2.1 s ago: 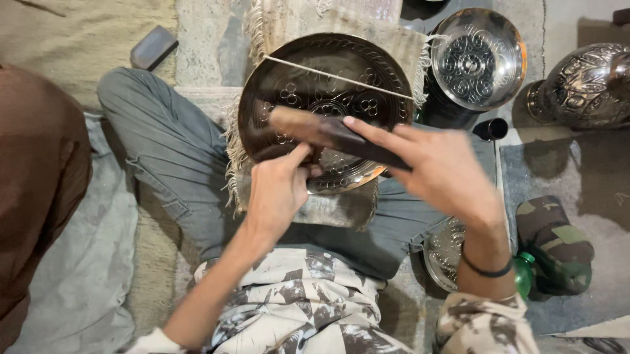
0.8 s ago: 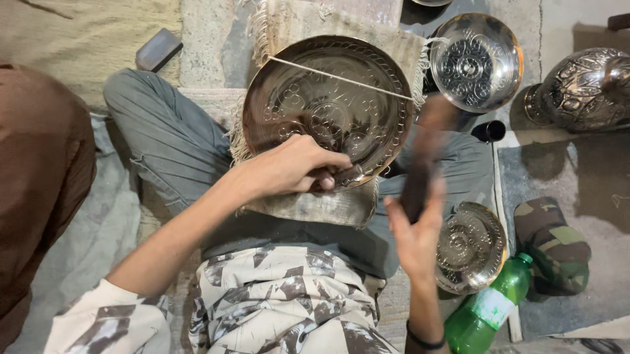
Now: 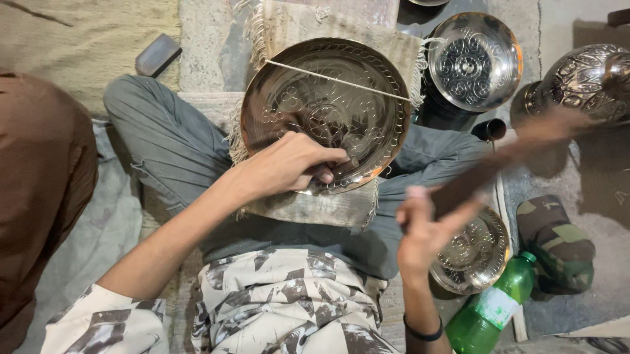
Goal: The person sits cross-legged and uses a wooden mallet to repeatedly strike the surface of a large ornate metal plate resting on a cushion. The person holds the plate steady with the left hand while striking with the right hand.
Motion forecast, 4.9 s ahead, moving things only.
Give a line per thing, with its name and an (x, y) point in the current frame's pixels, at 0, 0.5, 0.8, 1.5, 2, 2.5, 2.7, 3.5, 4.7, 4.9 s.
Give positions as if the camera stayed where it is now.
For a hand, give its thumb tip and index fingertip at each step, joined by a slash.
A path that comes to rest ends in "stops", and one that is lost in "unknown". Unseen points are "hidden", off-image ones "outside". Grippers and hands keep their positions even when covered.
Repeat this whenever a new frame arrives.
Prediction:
dark wooden mallet stick: (497, 162) (419, 146) (323, 131) (292, 141) (446, 134) (489, 77) (464, 53) (485, 107) (451, 102) (436, 119)
small metal chisel punch: (333, 163) (321, 162) (303, 156) (289, 172) (245, 159) (257, 102) (234, 38) (222, 42) (345, 158) (350, 161)
left hand: (308, 176)/(342, 156) (304, 171)/(326, 153) (291, 170)/(304, 146) (298, 171)/(290, 156) (270, 156)/(265, 144) (277, 107)/(281, 90) (228, 61)/(250, 27) (237, 58)/(238, 35) (334, 172)/(351, 148) (337, 176)/(354, 155)
right hand: (417, 193)/(459, 174) (393, 166)/(417, 122) (375, 146)/(365, 110) (367, 146)/(310, 115) (399, 155)/(434, 149) (409, 125)/(451, 94) (404, 114)/(437, 79) (428, 128)/(454, 118) (409, 150)/(419, 112) (407, 160)/(420, 111)

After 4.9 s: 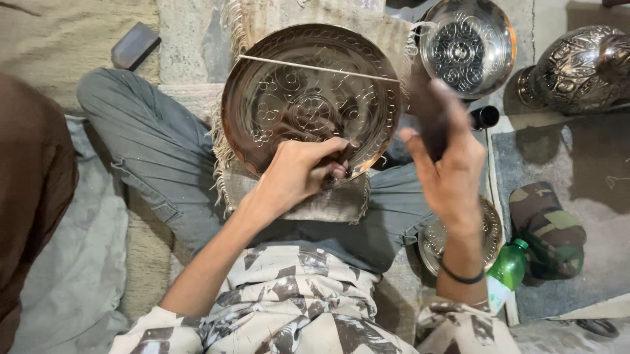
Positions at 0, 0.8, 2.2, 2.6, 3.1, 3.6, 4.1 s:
dark wooden mallet stick: (429, 108) (449, 143) (353, 104) (412, 94) (471, 159) (458, 166) (422, 145)
small metal chisel punch: (342, 153) (338, 152) (305, 155) (330, 155) (344, 167) (341, 157) (343, 161)
left hand: (329, 169)/(346, 147) (322, 165)/(346, 147) (311, 164)/(310, 144) (315, 169)/(335, 142) (318, 180)/(354, 162) (321, 171)/(349, 153) (316, 172)/(346, 153)
right hand: (400, 151)/(413, 100) (403, 165)/(434, 139) (391, 129)/(353, 74) (413, 139)/(402, 91) (412, 175)/(428, 153) (411, 184)/(443, 161) (405, 169)/(424, 134)

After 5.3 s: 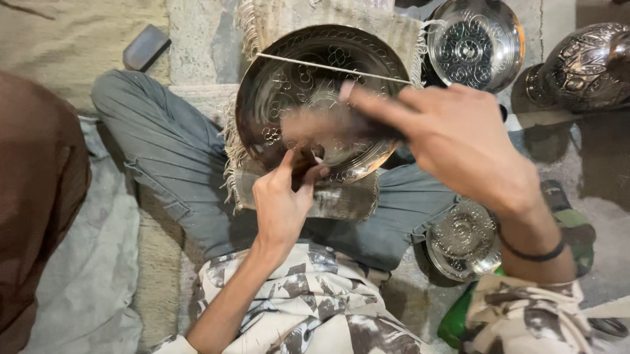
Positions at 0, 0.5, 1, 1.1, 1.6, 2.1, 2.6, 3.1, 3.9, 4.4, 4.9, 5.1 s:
dark wooden mallet stick: (345, 126) (459, 154) (540, 100) (421, 136) (442, 141) (404, 148) (400, 179) (436, 168) (387, 152) (359, 136) (378, 132) (388, 153)
small metal chisel punch: (303, 161) (329, 151) (336, 149) (339, 150) (337, 151) (339, 157) (349, 169) (345, 161) (339, 163) (315, 156) (325, 156) (335, 158)
left hand: (316, 167)/(312, 152) (333, 167)/(337, 139) (331, 164)/(341, 141) (325, 167)/(343, 140) (335, 163)/(344, 142) (329, 167)/(349, 151) (324, 181)/(360, 167) (326, 174)/(354, 151) (322, 171)/(349, 148) (303, 170)/(317, 141) (313, 166)/(332, 141) (324, 168)/(341, 147)
right hand: (408, 137)/(361, 90) (426, 157)/(460, 148) (446, 134)/(480, 101) (422, 155)/(436, 102) (431, 166)/(471, 124) (412, 167)/(435, 125) (403, 186)/(429, 158) (407, 181)/(427, 170) (411, 170)/(432, 119) (407, 138)/(374, 100) (399, 155)/(393, 110) (404, 173)/(412, 134)

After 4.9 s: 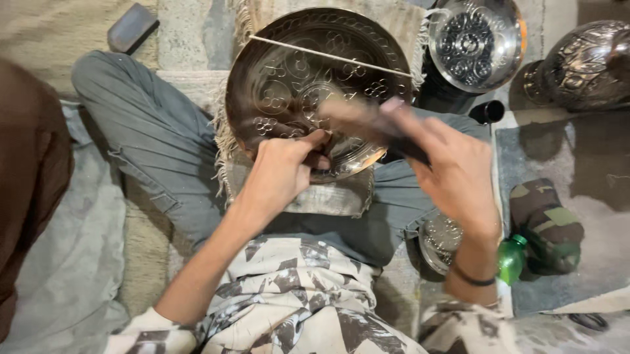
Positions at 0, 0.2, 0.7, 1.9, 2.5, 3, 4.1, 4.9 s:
dark wooden mallet stick: (374, 126) (384, 148) (414, 167) (358, 83) (317, 144) (452, 113) (374, 132) (401, 168)
small metal chisel punch: (319, 149) (329, 151) (336, 156) (308, 142) (285, 174) (274, 143) (321, 147) (347, 162)
left hand: (307, 160)/(326, 134) (318, 161)/(336, 140) (309, 169)/(345, 146) (297, 160)/(308, 131) (295, 164)/(287, 144) (288, 154)/(287, 127) (318, 157)/(331, 131) (320, 174)/(356, 157)
right hand: (394, 150)/(390, 105) (399, 169)/(408, 129) (398, 191)/(426, 159) (388, 133)/(364, 79) (390, 131)/(330, 94) (399, 141)/(432, 123) (409, 136)/(421, 104) (406, 184)/(429, 157)

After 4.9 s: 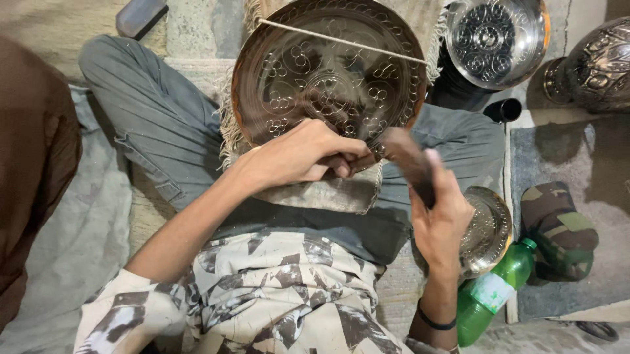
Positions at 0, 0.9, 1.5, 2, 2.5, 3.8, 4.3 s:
dark wooden mallet stick: (409, 165) (399, 151) (406, 85) (336, 65) (363, 92) (431, 139) (396, 171)
small metal chisel punch: (354, 157) (349, 150) (325, 138) (302, 146) (285, 148) (342, 147) (347, 157)
left hand: (327, 168)/(364, 152) (328, 163)/(359, 142) (311, 153)/(329, 125) (314, 152)/(309, 134) (298, 152)/(299, 137) (327, 159)/(353, 139) (319, 167)/(361, 155)
right hand: (414, 182)/(440, 155) (418, 161)/(461, 123) (403, 137)/(401, 78) (400, 113)/(343, 66) (392, 133)/(390, 71) (406, 176)/(432, 138) (397, 191)/(433, 159)

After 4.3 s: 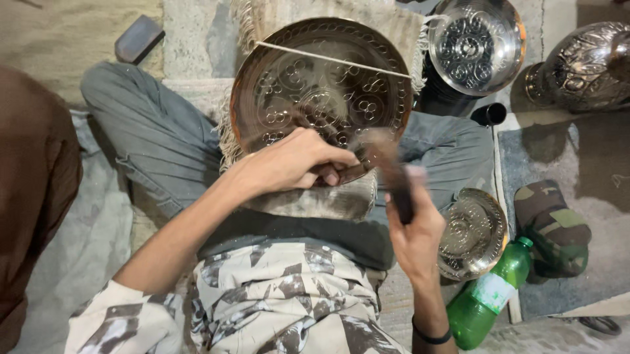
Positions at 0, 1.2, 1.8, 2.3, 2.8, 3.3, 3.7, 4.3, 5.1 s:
dark wooden mallet stick: (391, 177) (361, 138) (320, 128) (351, 134) (398, 164) (433, 150) (443, 149) (359, 139) (321, 68)
small metal chisel punch: (343, 166) (325, 155) (304, 154) (326, 156) (334, 167) (338, 158) (337, 161) (316, 150) (291, 157)
left hand: (316, 177)/(356, 164) (307, 164)/(331, 141) (296, 169)/(306, 141) (312, 166)/(335, 146) (310, 177)/(343, 165) (311, 172)/(351, 150) (308, 177)/(345, 158) (300, 161)/(320, 138) (303, 160)/(292, 147)
right hand: (393, 196)/(426, 164) (392, 160)/(393, 110) (382, 143)/(343, 95) (379, 153)/(391, 98) (392, 193)/(410, 162) (418, 180)/(452, 166) (390, 183)/(410, 147) (389, 157)/(395, 106) (388, 122)/(338, 69)

